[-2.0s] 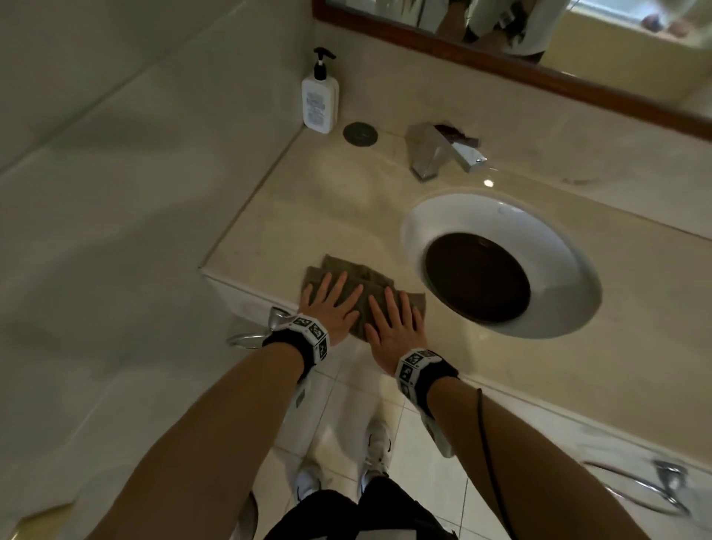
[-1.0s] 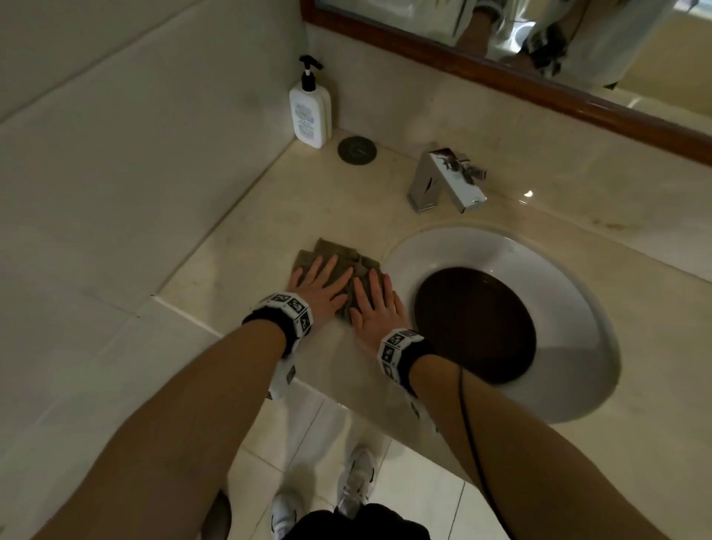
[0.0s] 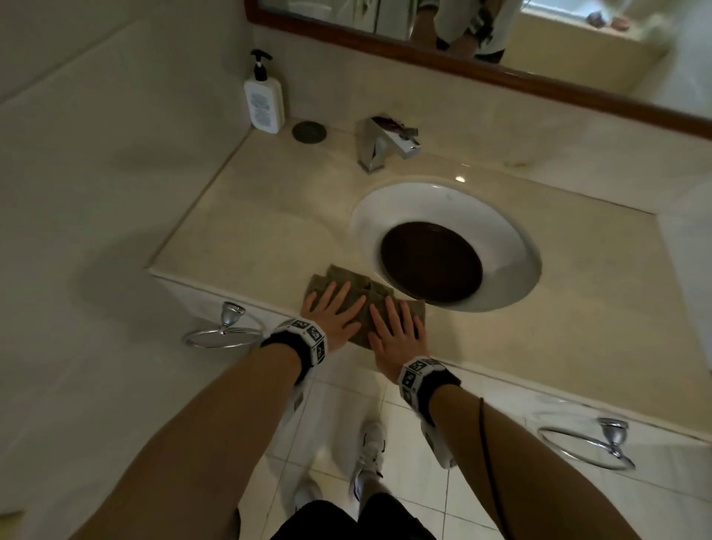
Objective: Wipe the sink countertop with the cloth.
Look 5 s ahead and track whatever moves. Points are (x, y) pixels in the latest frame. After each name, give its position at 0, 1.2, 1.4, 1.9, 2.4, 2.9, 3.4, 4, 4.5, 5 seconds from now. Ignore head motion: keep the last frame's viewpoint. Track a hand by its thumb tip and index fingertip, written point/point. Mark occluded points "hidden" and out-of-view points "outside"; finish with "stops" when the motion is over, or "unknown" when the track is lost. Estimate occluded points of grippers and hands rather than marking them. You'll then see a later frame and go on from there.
olive green cloth: (366, 305) (404, 312) (419, 324) (457, 320) (484, 313) (494, 337) (511, 340) (590, 313) (539, 319) (439, 331)
left hand: (358, 321)/(362, 295) (400, 329)/(401, 300) (416, 348)/(416, 317) (453, 327)/(454, 302) (479, 316)/(474, 296) (490, 354)/(487, 321) (505, 351)/(507, 323) (587, 328)/(585, 298) (532, 332)/(527, 301) (433, 347)/(425, 312)
right hand: (371, 331)/(373, 304) (411, 333)/(415, 306) (425, 353)/(430, 325) (462, 332)/(469, 309) (492, 318)/(495, 294) (498, 357)/(509, 331) (515, 356)/(532, 335) (595, 330)/(607, 310) (539, 331)/(548, 307) (441, 346)/(447, 319)

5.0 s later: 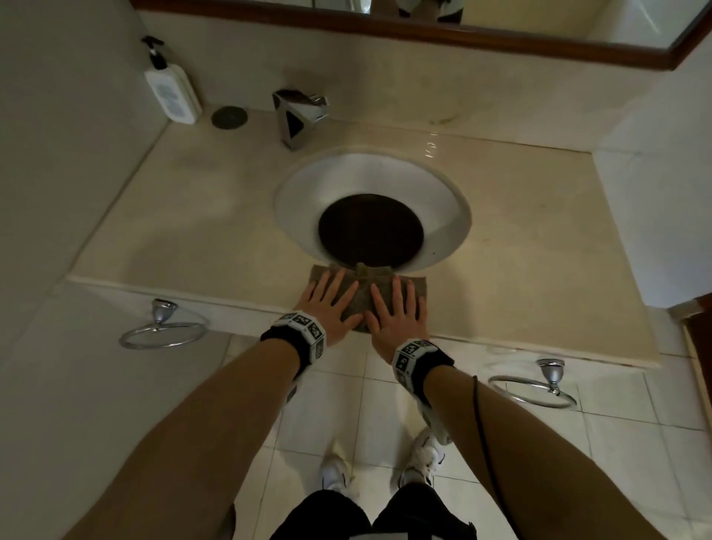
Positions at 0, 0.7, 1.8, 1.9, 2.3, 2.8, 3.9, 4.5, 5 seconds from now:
olive green cloth: (367, 297) (436, 294) (491, 298) (468, 296) (379, 297) (360, 296) (588, 321) (535, 305) (502, 268)
left hand: (362, 314)/(355, 281) (431, 304)/(427, 275) (486, 310)/(480, 281) (462, 309)/(457, 280) (373, 307)/(366, 279) (355, 301)/(349, 272) (586, 334)/(578, 302) (531, 318)/(525, 288) (497, 279)/(492, 252)
right hand: (368, 311)/(375, 284) (444, 303)/(449, 279) (499, 313)/(504, 286) (476, 311)/(480, 284) (386, 308)/(390, 280) (370, 306)/(372, 281) (601, 338)/(602, 312) (544, 322)/(549, 296) (509, 282)/(515, 260)

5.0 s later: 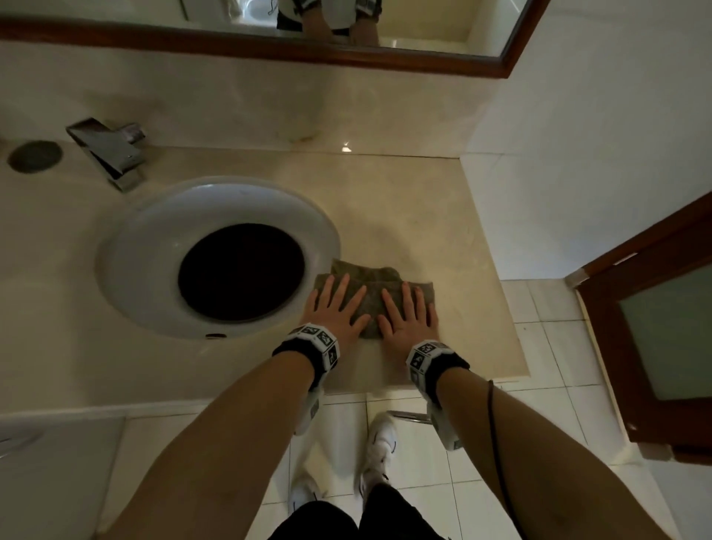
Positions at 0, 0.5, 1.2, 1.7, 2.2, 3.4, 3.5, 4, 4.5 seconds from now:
olive green cloth: (373, 301) (379, 236) (388, 274) (416, 316) (446, 268) (465, 327) (466, 333) (462, 295) (446, 227)
left hand: (367, 315)/(362, 284) (378, 247)/(366, 223) (385, 287)/(378, 259) (412, 331)/(408, 299) (442, 277)/(438, 252) (466, 342)/(465, 311) (465, 349)/(465, 317) (462, 311)/(463, 282) (449, 239)/(443, 217)
right hand: (380, 316)/(386, 289) (385, 246)/(388, 224) (395, 286)/(400, 262) (424, 338)/(430, 310) (456, 283)/(458, 261) (481, 343)/(488, 318) (483, 352)/(487, 326) (475, 309)/(481, 288) (455, 238)/(461, 219)

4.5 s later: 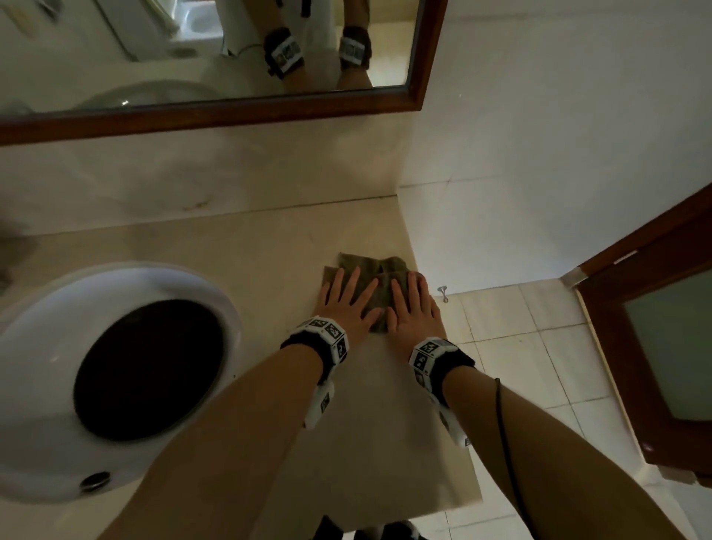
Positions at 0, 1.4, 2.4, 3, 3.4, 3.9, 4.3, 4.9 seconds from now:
olive green cloth: (377, 293) (300, 347) (363, 243) (329, 265) (293, 316) (305, 328) (340, 291) (352, 230)
left hand: (380, 309)/(374, 278) (291, 359)/(292, 324) (361, 251)/(358, 227) (323, 274)/(319, 247) (289, 330)/(281, 298) (302, 339)/(293, 306) (337, 301)/(330, 271) (351, 240)/(342, 217)
right hand: (388, 307)/(396, 279) (305, 371)/(322, 334) (372, 253)/(376, 228) (339, 276)/(344, 248) (303, 323)/(308, 293) (314, 341)/(322, 308) (353, 302)/(358, 274) (363, 235)/(363, 216)

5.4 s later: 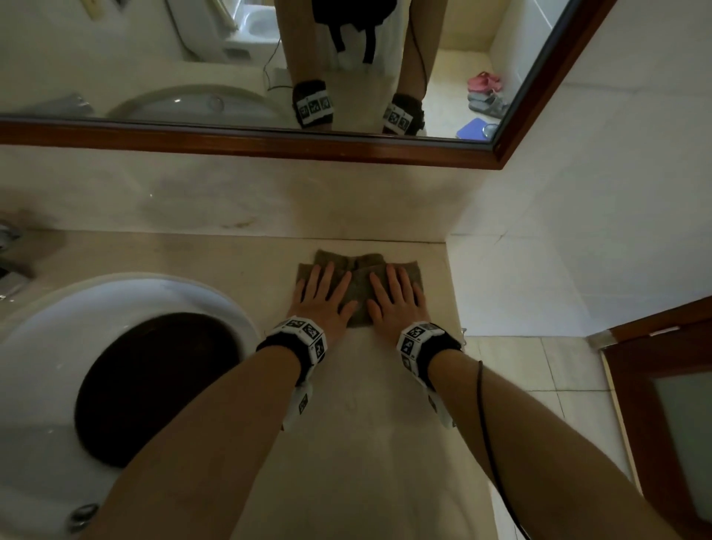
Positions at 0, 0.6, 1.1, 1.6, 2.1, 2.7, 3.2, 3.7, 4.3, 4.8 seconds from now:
olive green cloth: (358, 289) (335, 358) (395, 354) (409, 292) (383, 270) (321, 336) (321, 314) (294, 271) (206, 261) (147, 261)
left hand: (355, 300)/(347, 271) (329, 374)/(324, 335) (381, 366)/(385, 331) (409, 304)/(409, 276) (374, 278)/(372, 251) (313, 351)/(322, 317) (308, 320)/(316, 291) (282, 276)/(287, 251) (192, 267)/(194, 241) (137, 272)/(134, 246)
right hand: (370, 300)/(374, 272) (346, 374)/(354, 338) (406, 372)/(419, 339) (420, 304)/(432, 278) (396, 281)/(399, 257) (318, 356)/(338, 326) (326, 338)/(344, 309) (297, 282)/(315, 257) (215, 269)/(225, 243) (157, 269)/(169, 244)

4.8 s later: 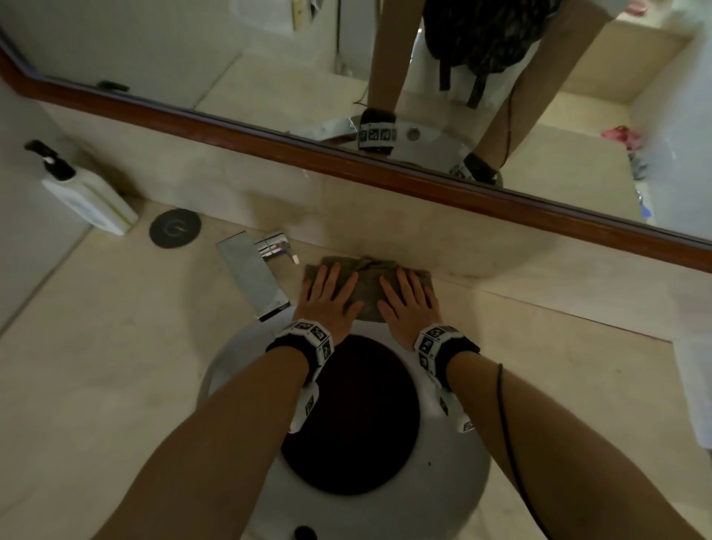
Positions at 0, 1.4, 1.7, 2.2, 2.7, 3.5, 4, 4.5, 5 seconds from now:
olive green cloth: (367, 289) (544, 387) (566, 434) (640, 512) (650, 485) (641, 400) (622, 373) (547, 350) (530, 404)
left hand: (360, 300)/(355, 271) (537, 403)/(535, 363) (556, 449)/(557, 405) (627, 531)/(631, 481) (644, 510)/(648, 463) (641, 416)/(640, 380) (622, 386)/(617, 351) (542, 363)/(533, 328) (522, 420)/(520, 378)
right hand: (379, 302)/(384, 276) (555, 404)/(565, 374) (577, 457)/(590, 425) outside/(665, 508) (686, 531)/(677, 479) (674, 431)/(659, 391) (640, 392)/(649, 364) (561, 364)/(563, 337) (550, 429)/(548, 388)

